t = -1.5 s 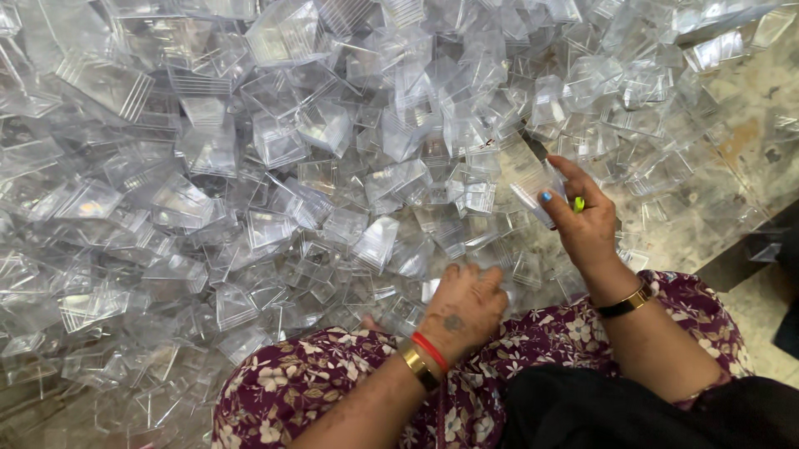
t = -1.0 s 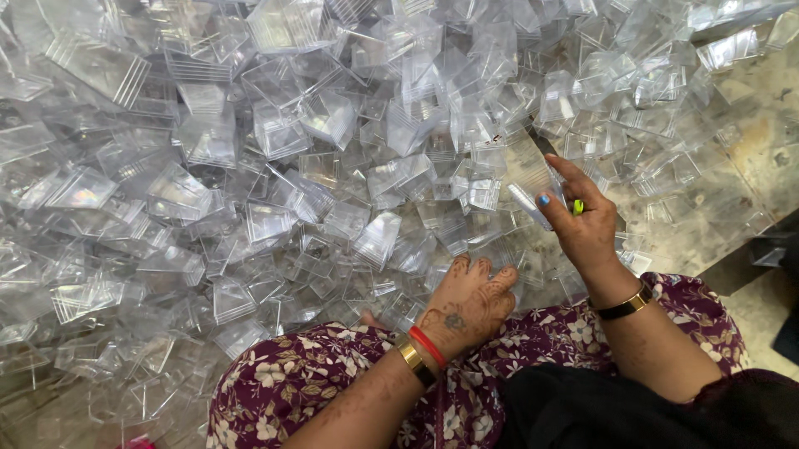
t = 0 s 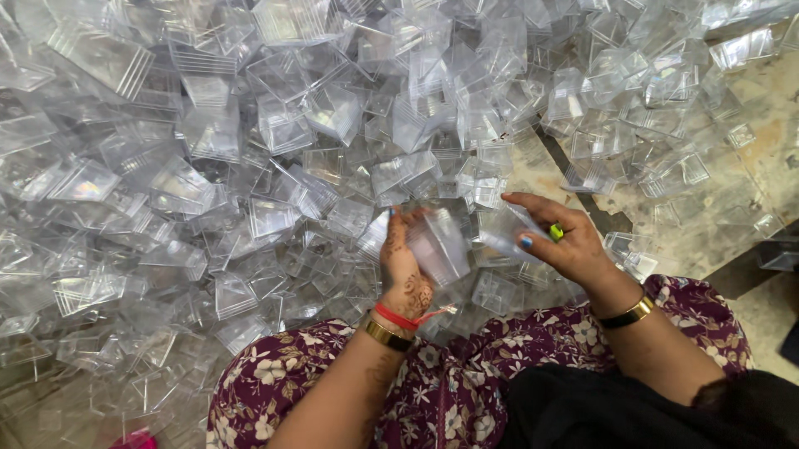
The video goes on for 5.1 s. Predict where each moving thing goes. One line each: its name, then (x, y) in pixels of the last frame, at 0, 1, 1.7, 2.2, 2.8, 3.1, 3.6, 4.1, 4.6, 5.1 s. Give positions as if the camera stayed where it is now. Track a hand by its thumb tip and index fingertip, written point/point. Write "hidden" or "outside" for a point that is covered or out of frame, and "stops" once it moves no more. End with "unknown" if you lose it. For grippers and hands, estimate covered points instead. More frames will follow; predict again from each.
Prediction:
tall stack of clear plastic cups: (509, 228) (496, 230) (501, 241) (494, 234) (497, 239) stops
neon green utility knife: (556, 232) (531, 237) stops
left hand: (393, 210)/(420, 212) (469, 228)/(473, 224) (476, 239)/(473, 222) (461, 226)/(454, 203) (466, 239)/(467, 222) (482, 248)/(470, 227) (469, 235)/(459, 223) (465, 230)/(457, 220) (470, 241)/(475, 230) (481, 251)/(477, 231)
right hand: (522, 238)/(518, 217) (505, 256)/(492, 201) (508, 253)/(488, 215) (508, 249)/(492, 210) (506, 255)/(494, 218) stops

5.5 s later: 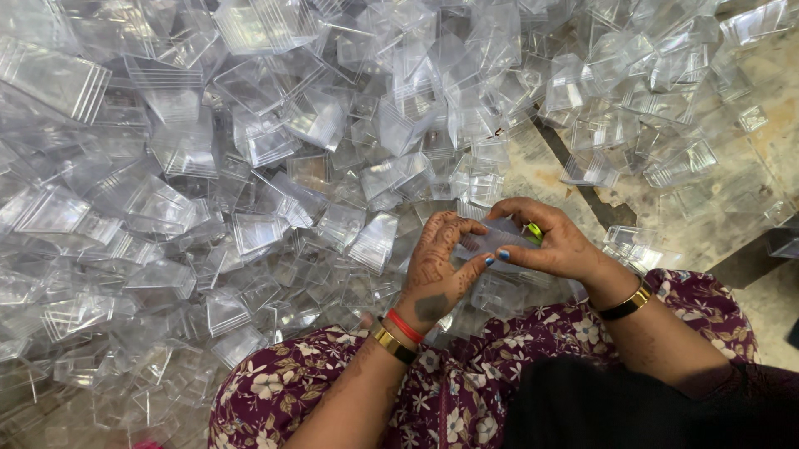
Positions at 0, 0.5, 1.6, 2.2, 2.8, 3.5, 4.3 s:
tall stack of clear plastic cups: (494, 242) (492, 243) (490, 242) (511, 247) (529, 242) (535, 235) (529, 226)
neon green utility knife: (533, 231) (531, 236) (530, 232) (529, 227) (519, 285) (511, 279) (503, 277)
left hand: (490, 263)/(481, 231) (489, 262)/(481, 232) (479, 252)/(467, 224) (482, 258)/(472, 209) (395, 202)/(394, 201) (408, 201)/(389, 182) (400, 197)/(378, 170)
right hand: (503, 256)/(496, 217) (505, 255)/(493, 219) (498, 248)/(498, 222) (514, 247)/(491, 197) (531, 186)/(498, 198) (555, 180)/(510, 197) (556, 174)/(507, 192)

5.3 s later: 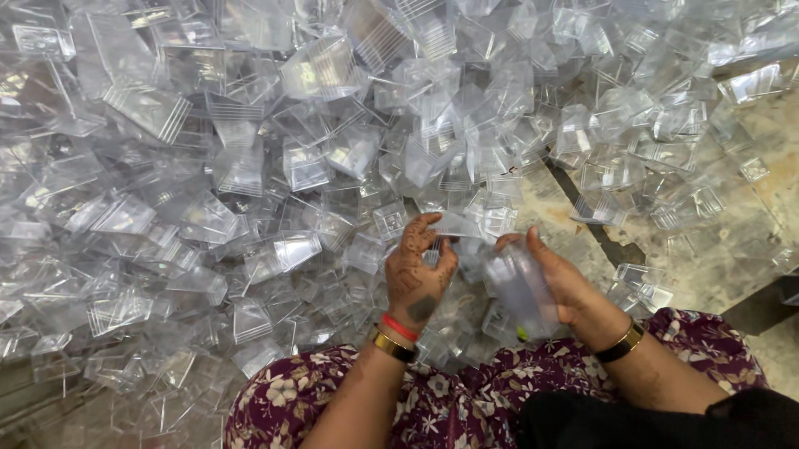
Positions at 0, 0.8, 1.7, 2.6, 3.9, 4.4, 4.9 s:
tall stack of clear plastic cups: (522, 289) (529, 293) (537, 276) (484, 278) outside outside outside
neon green utility knife: (522, 332) hidden (517, 319) (576, 332) outside outside outside
clear square plastic cup: (457, 226) (495, 250) hidden hidden hidden hidden hidden
left hand: (446, 244)/(433, 215) (485, 280)/(484, 247) (534, 349)/(516, 251) (415, 318)/(501, 250) outside/(498, 442) outside outside
right hand: (532, 228)/(498, 242) (524, 257)/(500, 247) (565, 221)/(510, 222) (598, 303)/(551, 254) outside/(606, 448) outside outside

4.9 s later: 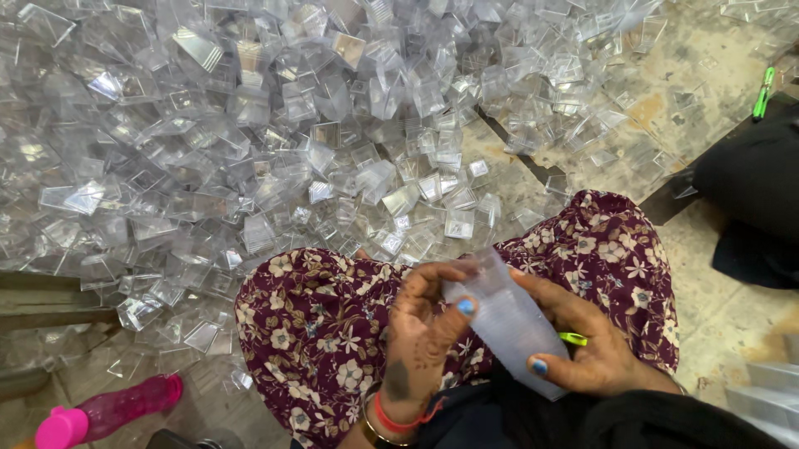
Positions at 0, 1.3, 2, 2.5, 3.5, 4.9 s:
tall stack of clear plastic cups: (512, 329) (546, 295) (537, 269) (471, 251) (427, 241) (452, 234)
neon green utility knife: (572, 338) (595, 308) (575, 294) (520, 266) (505, 223) (481, 241)
left hand: (473, 305)/(463, 276) (412, 277)/(411, 233) (527, 349)/(470, 267) (469, 260)/(421, 203) (384, 223)/(410, 207) (456, 246)/(438, 213)
right hand: (538, 362)/(517, 279) (561, 320)/(566, 235) (553, 292)/(576, 224) (488, 268)/(511, 207) (508, 183)/(482, 192) (457, 250)/(477, 235)

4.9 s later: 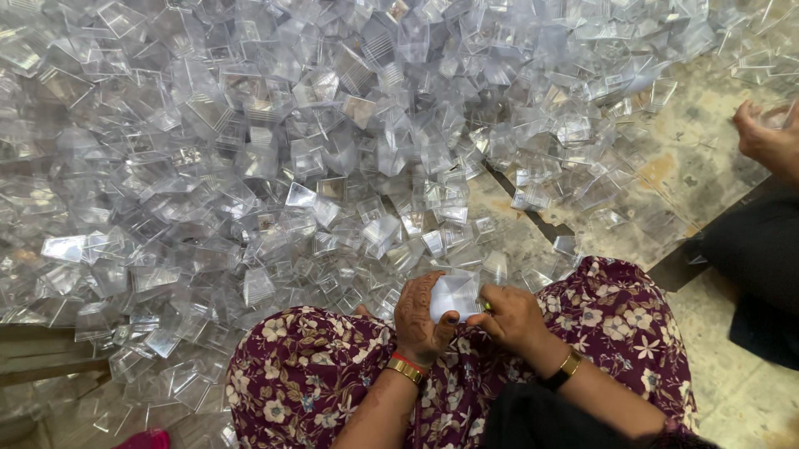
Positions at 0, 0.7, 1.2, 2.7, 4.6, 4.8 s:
tall stack of clear plastic cups: (454, 298) (457, 317) (453, 339) (394, 284) hidden hidden
neon green utility knife: (484, 306) (495, 290) (479, 302) (480, 321) (470, 320) (470, 320)
clear square plastic cup: hidden hidden hidden hidden (405, 254) (428, 241)
left hand: (458, 314)/(441, 273) (444, 289)/(465, 275) (464, 301)/(473, 297) (337, 273)/(366, 261) (419, 269)/(417, 269) (418, 250)/(422, 242)
right hand: (459, 315)/(481, 298) (470, 313)/(491, 292) (472, 356)/(475, 298) (443, 352)/(447, 323) (701, 279)/(690, 246) (590, 272)/(598, 234)

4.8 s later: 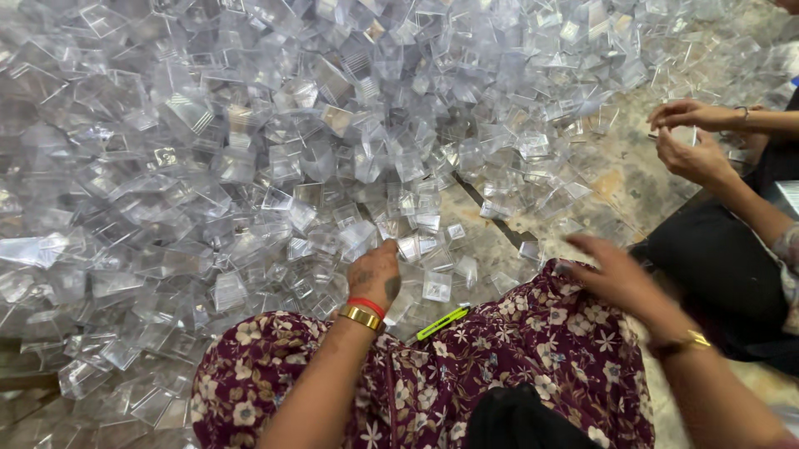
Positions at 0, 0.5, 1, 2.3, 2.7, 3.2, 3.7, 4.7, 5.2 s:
neon green utility knife: (442, 323) (442, 323) (442, 323) (456, 335) (442, 329) (441, 337) (455, 254) (438, 244) (428, 239)
clear square plastic cup: (402, 248) (422, 253) (425, 244) (396, 243) (362, 223) (368, 221) (365, 210) (403, 252) (408, 246)
left hand: (393, 256)/(397, 249) (413, 271)/(407, 264) (414, 252)/(414, 231) (363, 229)/(391, 222) (332, 210)/(359, 203) (342, 202)/(364, 202) (329, 188)/(362, 184) (390, 243)/(393, 228) (397, 248)/(400, 234)
right hand: (553, 273)/(558, 238) (435, 241)/(441, 216) (435, 256)/(432, 224) (438, 354)/(441, 343) (448, 324)/(447, 323) (441, 344)/(436, 337) (462, 262)/(457, 258) (427, 248)/(423, 256) (424, 274)/(427, 261)

